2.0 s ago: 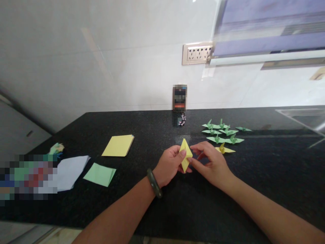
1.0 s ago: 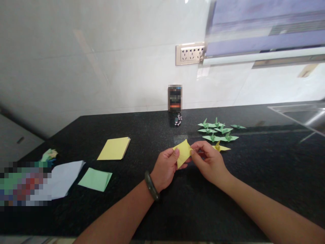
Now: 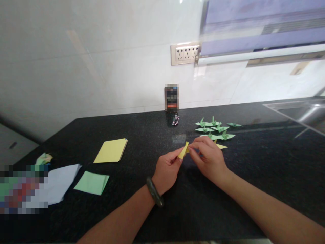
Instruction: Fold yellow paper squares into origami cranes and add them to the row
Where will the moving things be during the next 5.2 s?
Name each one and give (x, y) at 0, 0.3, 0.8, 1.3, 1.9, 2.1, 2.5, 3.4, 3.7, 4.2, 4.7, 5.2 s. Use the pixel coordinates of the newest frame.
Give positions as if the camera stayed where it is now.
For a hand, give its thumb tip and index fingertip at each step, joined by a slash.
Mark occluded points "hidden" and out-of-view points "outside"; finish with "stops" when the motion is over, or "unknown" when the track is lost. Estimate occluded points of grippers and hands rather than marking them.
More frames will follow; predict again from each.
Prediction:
partly folded yellow origami paper: (183, 151) (182, 150) (183, 150) (178, 148) (177, 149) (177, 148) (178, 150) (182, 157) (182, 158) (182, 159) (181, 160) (183, 163)
left hand: (184, 156)/(188, 146) (182, 156)/(185, 145) (185, 157)/(188, 147) (183, 152)/(184, 147) (180, 154)/(182, 143) (173, 148)/(177, 142) (173, 146)/(178, 146) (181, 153)/(186, 150) (183, 154)/(185, 154) (183, 153)/(185, 158) (184, 154)/(183, 160) (187, 156)/(185, 162)
right hand: (191, 148)/(188, 149) (189, 151)/(187, 152) (190, 148)/(188, 150) (186, 158)/(182, 156) (182, 162)/(174, 158) (182, 162)/(174, 157) (181, 164)/(173, 160) (184, 150)/(186, 153) (185, 149)/(187, 155) (185, 148)/(185, 154) (184, 150)/(184, 154) (183, 152)/(183, 156)

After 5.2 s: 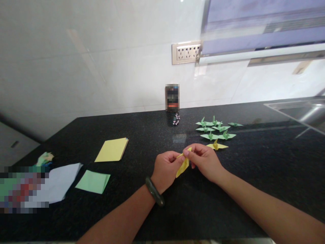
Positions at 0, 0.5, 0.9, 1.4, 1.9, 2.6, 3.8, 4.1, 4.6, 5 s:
partly folded yellow origami paper: (183, 163) (183, 162) (180, 158) (182, 146) (183, 145) (184, 149) (183, 152) (182, 152) (182, 161) (182, 161)
left hand: (188, 156)/(186, 162) (187, 157)/(186, 162) (177, 146)/(179, 151) (187, 158)/(186, 146) (184, 153)/(188, 152) (184, 155)/(183, 157) (182, 157)/(181, 160) (181, 157)/(180, 160) (187, 155)/(180, 146) (180, 148)/(186, 154)
right hand: (184, 152)/(184, 155) (187, 148)/(186, 157) (184, 150)/(186, 154) (190, 144)/(194, 148) (182, 156)/(188, 162) (184, 153)/(190, 156) (186, 150)/(193, 155) (187, 152)/(185, 144) (185, 157)/(183, 157) (183, 151)/(183, 153)

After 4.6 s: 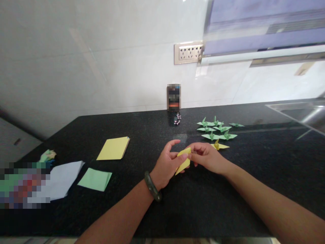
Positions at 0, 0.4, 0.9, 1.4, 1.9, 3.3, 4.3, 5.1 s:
partly folded yellow origami paper: (183, 160) (184, 160) (184, 161) (186, 162) (184, 163) (185, 153) (183, 155) (182, 158)
left hand: (188, 154)/(182, 145) (181, 148)/(187, 154) (182, 148)/(189, 155) (185, 150)/(191, 156) (185, 149)/(190, 158) (182, 148)/(186, 148) (182, 150)/(182, 152) (185, 152)/(182, 155)
right hand: (186, 156)/(185, 156) (184, 150)/(184, 152) (184, 150)/(184, 153) (184, 150)/(187, 154) (184, 150)/(185, 155) (185, 151)/(188, 152) (182, 154)/(185, 156) (185, 151)/(185, 156)

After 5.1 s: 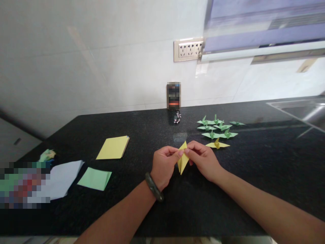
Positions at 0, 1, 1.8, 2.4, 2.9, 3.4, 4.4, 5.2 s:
partly folded yellow origami paper: (182, 157) (182, 159) (184, 161) (181, 161) (181, 163) (181, 162) (182, 163) (183, 165)
left hand: (185, 151)/(182, 154) (184, 151)/(184, 155) (186, 153)/(186, 157) (185, 151)/(185, 155) (185, 152)/(185, 157) (184, 152)/(184, 156) (185, 155)/(184, 160) (186, 157)/(185, 163)

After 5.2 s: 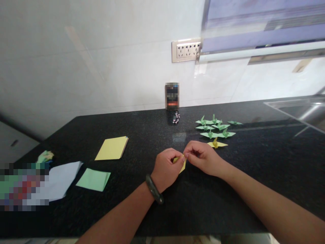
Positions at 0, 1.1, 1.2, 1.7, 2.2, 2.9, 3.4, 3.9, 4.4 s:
partly folded yellow origami paper: (181, 165) (183, 154) (183, 154) (188, 147) (180, 150) (174, 145) (171, 148) (174, 146) (176, 146)
left hand: (184, 156)/(184, 163) (187, 155)/(185, 157) (186, 155)/(187, 159) (188, 154)/(182, 146) (179, 146)/(179, 152) (174, 143)/(175, 145) (177, 145)/(178, 145) (170, 142)/(177, 141) (174, 143)/(181, 140)
right hand: (187, 155)/(186, 158) (182, 149)/(188, 154) (183, 149)/(189, 153) (187, 142)/(194, 148) (184, 149)/(188, 152) (182, 149)/(182, 143) (178, 154)/(175, 150) (179, 151)/(177, 152) (184, 148)/(180, 149)

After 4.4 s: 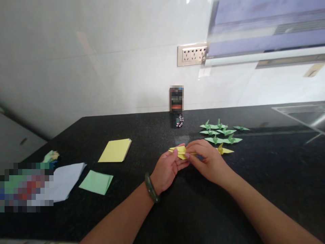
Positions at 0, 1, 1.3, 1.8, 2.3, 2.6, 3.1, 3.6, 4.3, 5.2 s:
partly folded yellow origami paper: (180, 152) (181, 152) (182, 152) (179, 152) (182, 152) (183, 151) (187, 163) (182, 163) (181, 153) (183, 158)
left hand: (178, 149)/(185, 146) (181, 150)/(189, 152) (181, 150)/(189, 152) (189, 157)/(191, 153) (184, 155)/(183, 145) (185, 153)/(183, 149) (190, 160)/(185, 162) (183, 153)/(182, 160) (181, 151)/(181, 157) (183, 155)/(185, 161)
right hand: (189, 155)/(185, 155) (189, 154)/(188, 159) (189, 154)/(189, 158) (189, 157)/(186, 158) (184, 157)/(184, 150) (187, 156)/(185, 153) (187, 159)/(190, 162) (182, 164)/(189, 168) (185, 158)/(191, 166) (188, 165)/(185, 165)

